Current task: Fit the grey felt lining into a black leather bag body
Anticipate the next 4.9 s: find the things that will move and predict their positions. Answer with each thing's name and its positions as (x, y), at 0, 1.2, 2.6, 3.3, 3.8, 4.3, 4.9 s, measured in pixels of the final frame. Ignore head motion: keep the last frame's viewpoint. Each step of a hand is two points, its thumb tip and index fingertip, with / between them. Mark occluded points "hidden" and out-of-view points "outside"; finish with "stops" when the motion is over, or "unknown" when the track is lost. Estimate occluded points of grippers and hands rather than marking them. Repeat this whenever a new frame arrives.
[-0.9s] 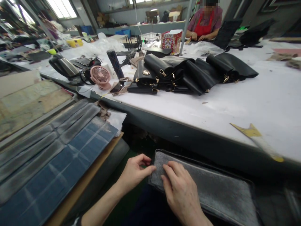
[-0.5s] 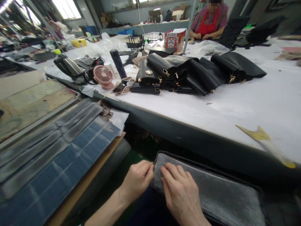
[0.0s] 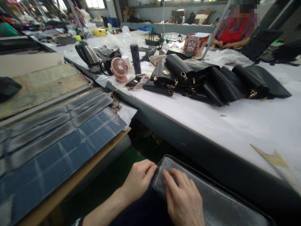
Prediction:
black leather bag body with grey felt lining: (207, 206) (179, 184) (195, 195) (210, 201) (216, 209) (220, 206) (214, 208)
left hand: (156, 167)/(157, 174) (149, 163)/(151, 171) (155, 166)/(152, 176) (159, 171)/(157, 180) (160, 167)/(154, 172) (163, 167)/(159, 168) (161, 171)/(157, 170)
right hand: (170, 183)/(163, 171) (166, 181)/(157, 170) (165, 178)/(157, 166) (168, 177)/(162, 166) (171, 178)/(166, 169) (171, 179)/(162, 160) (169, 182)/(160, 163)

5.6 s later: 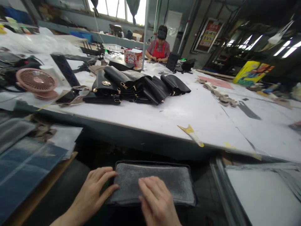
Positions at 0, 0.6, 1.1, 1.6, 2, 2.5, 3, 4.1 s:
black leather bag body with grey felt lining: (154, 184) (151, 183) (153, 183) (154, 183) (154, 183) (151, 185) (158, 187) (144, 191)
left hand: (114, 185)/(116, 176) (128, 174)/(134, 165) (147, 171)/(154, 165) (149, 176)/(154, 170) (154, 169)/(157, 173) (169, 173)/(176, 172) (159, 169)/(165, 161) (119, 168)/(126, 163)
right hand: (144, 195)/(138, 180) (160, 169)/(154, 159) (160, 175)/(154, 164) (158, 176)/(152, 168) (178, 159)/(179, 165) (178, 167)/(175, 164) (161, 150)/(161, 158) (121, 165)/(120, 159)

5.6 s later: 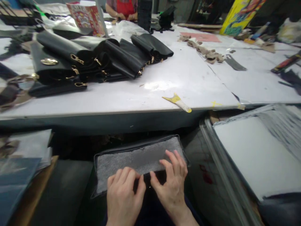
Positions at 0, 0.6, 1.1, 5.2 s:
black leather bag body with grey felt lining: (140, 164) (142, 159) (143, 161) (153, 160)
yellow curved-edge scraper tool: (178, 102) (178, 102) (178, 102) (212, 171)
left hand: (140, 175)/(140, 180) (148, 175)/(160, 172) (146, 177)/(158, 171) (188, 169)/(199, 166)
right hand: (156, 170)/(161, 163) (176, 163)/(184, 152) (170, 184)/(173, 172) (203, 162)/(201, 167)

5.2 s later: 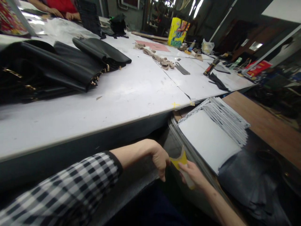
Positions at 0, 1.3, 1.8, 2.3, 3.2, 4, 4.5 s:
black leather bag body with grey felt lining: (125, 187) (124, 187) (123, 188) (121, 190) (117, 193) (118, 190) (118, 190)
yellow curved-edge scraper tool: (183, 168) (167, 187) (165, 182) (161, 186) (180, 174) (162, 145) (153, 143)
left hand: (161, 182)/(171, 170) (156, 175)/(170, 165) (156, 174)/(166, 166) unknown
right hand: (175, 162)/(175, 167) (161, 175)/(162, 185) (159, 172)/(160, 182) (157, 172)/(156, 185) (173, 165)/(165, 173) (159, 150)/(163, 151) (141, 140)/(150, 138)

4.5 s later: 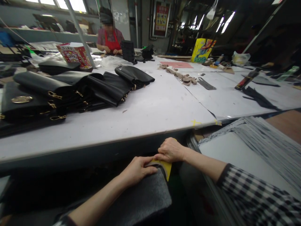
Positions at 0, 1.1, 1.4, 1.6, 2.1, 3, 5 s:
black leather bag body with grey felt lining: (126, 204) (118, 214) (105, 217) (97, 221) outside outside hidden
yellow curved-edge scraper tool: (166, 163) (165, 169) (131, 172) (112, 178) (58, 197) (76, 199) outside
left hand: (157, 170)/(160, 160) (118, 175)/(123, 156) outside/(65, 207) outside/(66, 209) outside/(29, 220) outside/(63, 214) unknown
right hand: (154, 157)/(164, 156) (156, 161)/(161, 164) (119, 168)/(133, 169) (94, 177)/(109, 176) (17, 221)/(56, 198) (42, 216)/(74, 201) outside

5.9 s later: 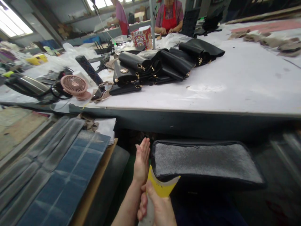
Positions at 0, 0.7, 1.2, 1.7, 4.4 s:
black leather bag body with grey felt lining: (206, 162) (214, 158) (216, 164) (208, 160) (195, 163)
yellow curved-edge scraper tool: (159, 193) (170, 184) (173, 191) hidden (249, 95)
left hand: (146, 144)/(158, 142) (165, 143)/(165, 134) (156, 135)/(155, 128) (153, 155)/(152, 146) unknown
right hand: (150, 180)/(142, 190) (157, 176)/(150, 193) (164, 188)/(154, 199) unknown

